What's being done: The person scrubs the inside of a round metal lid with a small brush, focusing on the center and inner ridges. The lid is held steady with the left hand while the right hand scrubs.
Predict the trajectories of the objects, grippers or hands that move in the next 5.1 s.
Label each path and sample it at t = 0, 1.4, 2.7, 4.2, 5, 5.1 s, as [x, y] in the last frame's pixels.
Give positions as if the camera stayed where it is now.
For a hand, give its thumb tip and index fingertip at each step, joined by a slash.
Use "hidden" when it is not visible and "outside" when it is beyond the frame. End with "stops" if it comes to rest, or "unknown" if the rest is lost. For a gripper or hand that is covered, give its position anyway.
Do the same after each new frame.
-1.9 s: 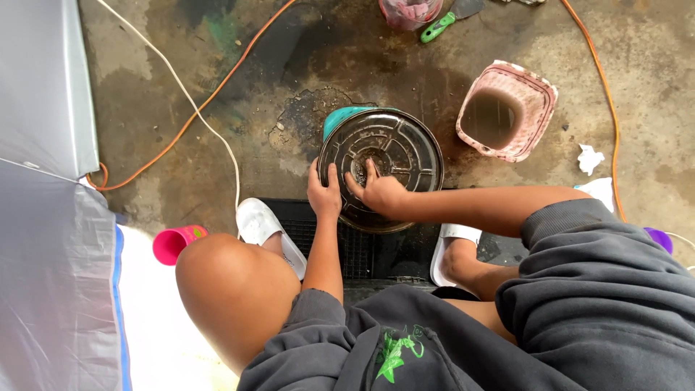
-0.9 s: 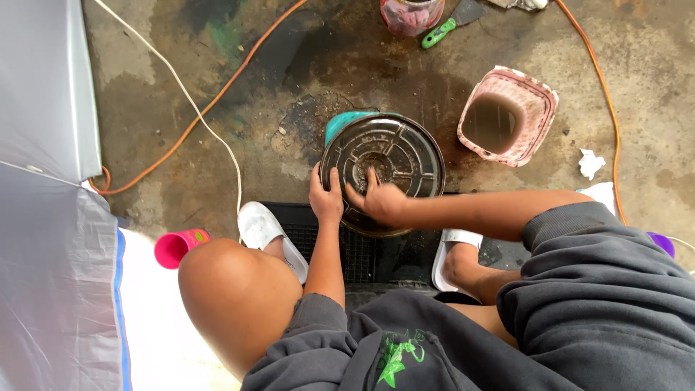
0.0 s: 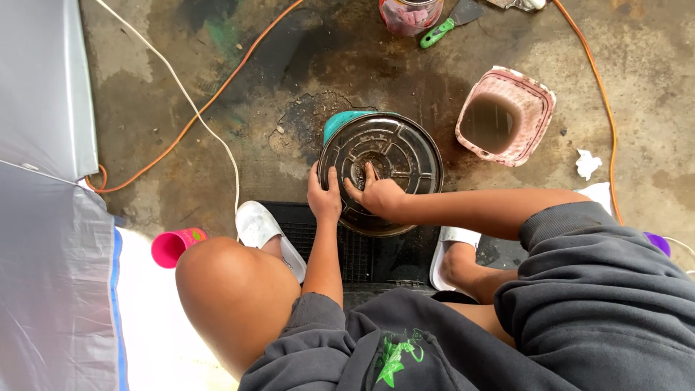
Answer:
round dark metal lid: [380, 173] [380, 172] [377, 174] [387, 149] [382, 167] [381, 168]
left hand: [331, 164]/[318, 159] [331, 165]/[318, 160] [328, 164]/[315, 160] [340, 103]/[326, 83] [342, 157]/[318, 142] [341, 160]/[317, 145]
right hand: [367, 194]/[343, 180] [366, 189]/[340, 171] [366, 190]/[341, 176] [372, 167]/[354, 154] [377, 186]/[353, 172] [378, 189]/[352, 174]

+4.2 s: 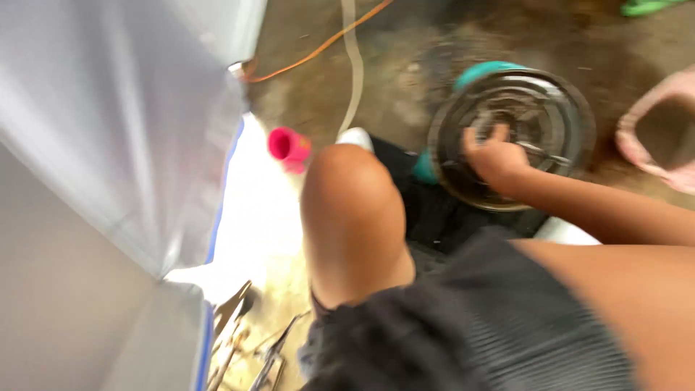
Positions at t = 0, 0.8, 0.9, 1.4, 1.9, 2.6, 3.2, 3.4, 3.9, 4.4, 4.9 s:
round dark metal lid: [510, 137] [497, 153] [497, 152] [487, 161] [488, 148] [492, 151] [492, 149] [492, 149] [490, 149] [487, 153] [502, 142]
left hand: [503, 56]/[495, 33] [459, 128]/[441, 106] [458, 130]/[440, 107] [452, 137]/[432, 122] [444, 135]/[424, 120] [450, 136]/[429, 118] [450, 134]/[429, 119] [450, 133]/[429, 117] [447, 133]/[427, 118] [447, 135]/[427, 120] [458, 128]/[438, 114]
right hand: [485, 150]/[471, 131] [481, 171]/[462, 148] [480, 175]/[460, 151] [474, 180]/[454, 158] [481, 166]/[457, 144] [476, 168]/[455, 149] [482, 161]/[463, 145] [464, 173]/[448, 154] [470, 163]/[454, 149] [473, 168]/[457, 151] [493, 168]/[486, 136]

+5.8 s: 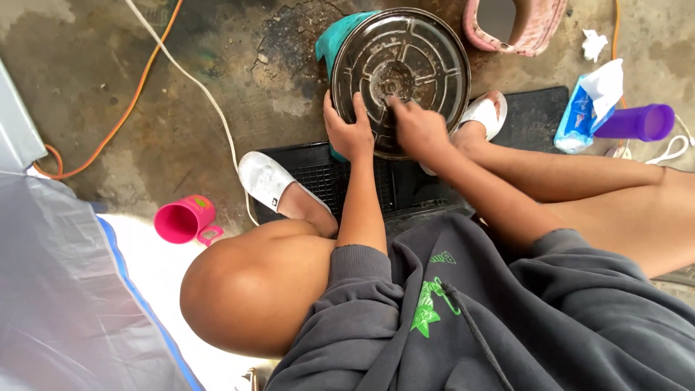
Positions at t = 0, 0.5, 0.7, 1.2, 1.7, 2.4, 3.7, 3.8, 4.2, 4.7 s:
right hand: [401, 119]/[392, 95] [402, 100]/[396, 80] [390, 109]/[384, 92] [403, 112]/[393, 92] [401, 102]/[390, 79] [402, 108]/[389, 86] [391, 110]/[382, 86] [397, 118]/[385, 96] [397, 119]/[384, 98] [400, 109]/[388, 90]

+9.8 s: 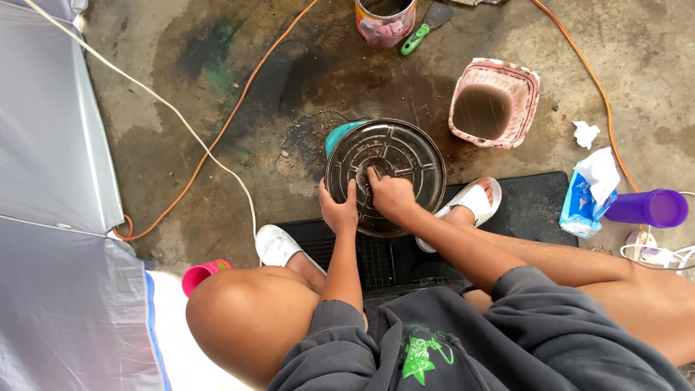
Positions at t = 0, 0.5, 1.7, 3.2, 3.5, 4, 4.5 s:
right hand: [381, 189]/[369, 169] [379, 197]/[369, 177] [375, 199]/[367, 181] [383, 189]/[372, 173] [380, 190]/[369, 177] [373, 201]/[366, 185] [376, 197]/[366, 182]

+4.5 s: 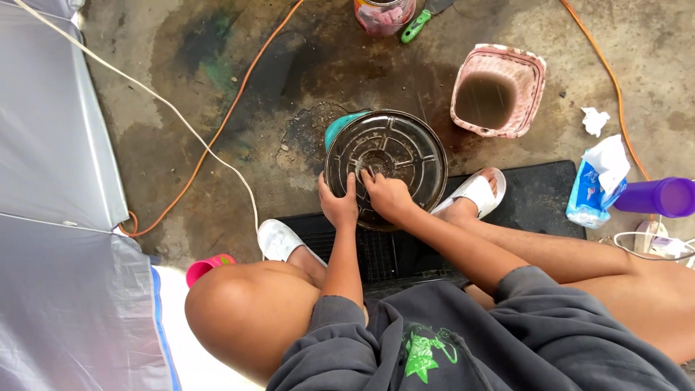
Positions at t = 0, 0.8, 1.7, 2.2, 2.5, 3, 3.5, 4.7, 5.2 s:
round dark metal lid: [386, 169] [377, 176] [381, 176] [381, 159] [384, 157] [384, 157] [383, 154] [388, 165] [389, 168]
left hand: [351, 170]/[322, 170] [345, 177]/[316, 178] [347, 165]/[317, 163] [346, 151]/[317, 145] [350, 151]/[320, 142] [350, 155]/[322, 143] [351, 155]/[322, 144] [355, 160]/[327, 150] [355, 162]/[327, 153]
right hand: [376, 186]/[366, 171] [397, 176]/[376, 181] [388, 174]/[375, 168] [395, 162]/[383, 153] [391, 159]/[381, 152] [394, 155]/[380, 142] [392, 150]/[382, 141] [397, 157]/[391, 151] [386, 158]/[382, 154]

